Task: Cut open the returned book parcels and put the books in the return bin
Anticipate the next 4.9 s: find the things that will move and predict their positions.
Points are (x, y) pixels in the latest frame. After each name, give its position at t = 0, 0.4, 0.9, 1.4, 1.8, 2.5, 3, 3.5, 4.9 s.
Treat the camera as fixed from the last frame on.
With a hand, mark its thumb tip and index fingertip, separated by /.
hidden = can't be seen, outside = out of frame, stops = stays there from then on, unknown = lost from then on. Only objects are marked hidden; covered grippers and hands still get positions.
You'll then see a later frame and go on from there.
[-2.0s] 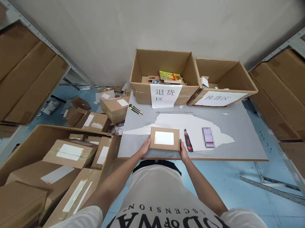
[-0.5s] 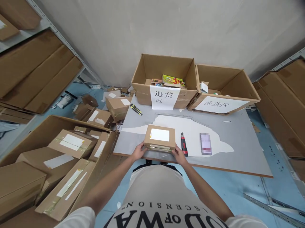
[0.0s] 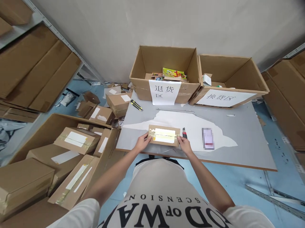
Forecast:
right hand: (178, 137)/(175, 136) (177, 135)/(176, 135) (180, 137)/(177, 136) (176, 143)/(174, 142) (178, 135)/(177, 139) (178, 134)/(177, 136) (174, 145)/(176, 137) (177, 139)/(176, 137) (178, 133)/(177, 135)

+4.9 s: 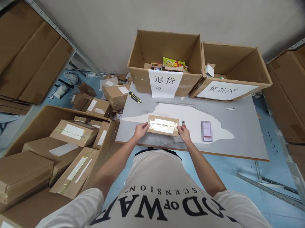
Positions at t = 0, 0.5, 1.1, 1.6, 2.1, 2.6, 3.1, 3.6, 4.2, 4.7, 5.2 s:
left hand: (149, 125)/(149, 123) (150, 132)/(151, 130) (151, 124)/(151, 124) (150, 127)/(150, 124) (151, 136)/(151, 132) (149, 127)/(150, 127) (154, 128)/(152, 123) stops
right hand: (178, 126)/(177, 128) (175, 136)/(174, 130) (177, 125)/(178, 133) (178, 126)/(177, 128) (175, 140)/(175, 134) (178, 130)/(177, 128) (180, 127)/(180, 131) (180, 128)/(180, 131) (188, 129)/(187, 129) (198, 134)/(200, 134) (181, 135)/(186, 130)

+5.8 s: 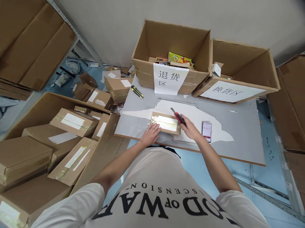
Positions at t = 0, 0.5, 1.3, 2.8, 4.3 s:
red and black utility knife: (174, 124) (147, 123) (150, 119) (191, 130) (196, 130)
left hand: (158, 136)/(162, 129) (157, 134)/(161, 129) (154, 133)/(161, 129) (155, 133)/(161, 129) (164, 135)/(166, 116)

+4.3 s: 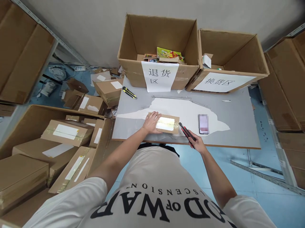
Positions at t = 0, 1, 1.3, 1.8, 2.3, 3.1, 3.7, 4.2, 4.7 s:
red and black utility knife: (187, 133) (184, 144) (193, 146) (182, 135) (186, 122) (176, 104) (184, 124) (178, 136) (181, 133)
left hand: (161, 133)/(161, 115) (161, 134)/(161, 115) (161, 133)/(161, 115) (151, 113)/(151, 111) (150, 117)/(150, 116) (157, 132)/(156, 131) (154, 116)/(153, 115) (162, 106)/(162, 104) (160, 105)/(160, 104)
right hand: (188, 138)/(187, 130) (184, 150)/(184, 141) (193, 148)/(192, 142) (183, 136)/(182, 133) (185, 122)/(185, 121) (174, 104)/(176, 105) (184, 125)/(184, 124) (179, 136)/(178, 134) (181, 133)/(180, 132)

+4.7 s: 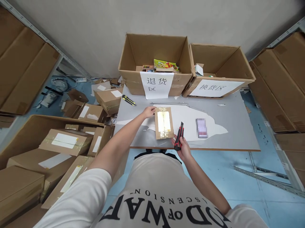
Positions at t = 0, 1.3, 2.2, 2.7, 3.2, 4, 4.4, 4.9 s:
red and black utility knife: (180, 136) (185, 124) (182, 126) (183, 134) (186, 133) (180, 128) (175, 130) (175, 130)
left hand: (158, 110)/(159, 110) (152, 129)/(149, 115) (161, 132)/(159, 114) (161, 133)/(159, 114) (161, 134)/(159, 115) (157, 143)/(157, 128) (157, 143)/(157, 128) (157, 145)/(157, 128)
right hand: (180, 136)/(179, 135) (184, 127)/(184, 125) (184, 135)/(183, 135) (185, 140)/(183, 140) (189, 138)/(188, 135) (179, 135)/(183, 130) (177, 124)/(181, 117) (162, 122)/(159, 117)

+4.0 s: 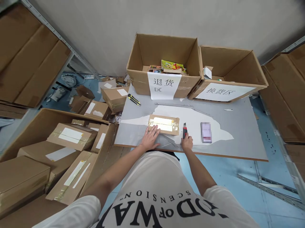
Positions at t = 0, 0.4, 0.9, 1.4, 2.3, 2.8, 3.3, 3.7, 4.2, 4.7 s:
right hand: (183, 138)/(186, 133) (181, 127)/(185, 120) (167, 123)/(163, 118) (168, 113)/(171, 112) (169, 133)/(166, 131) (169, 141)/(165, 135) unknown

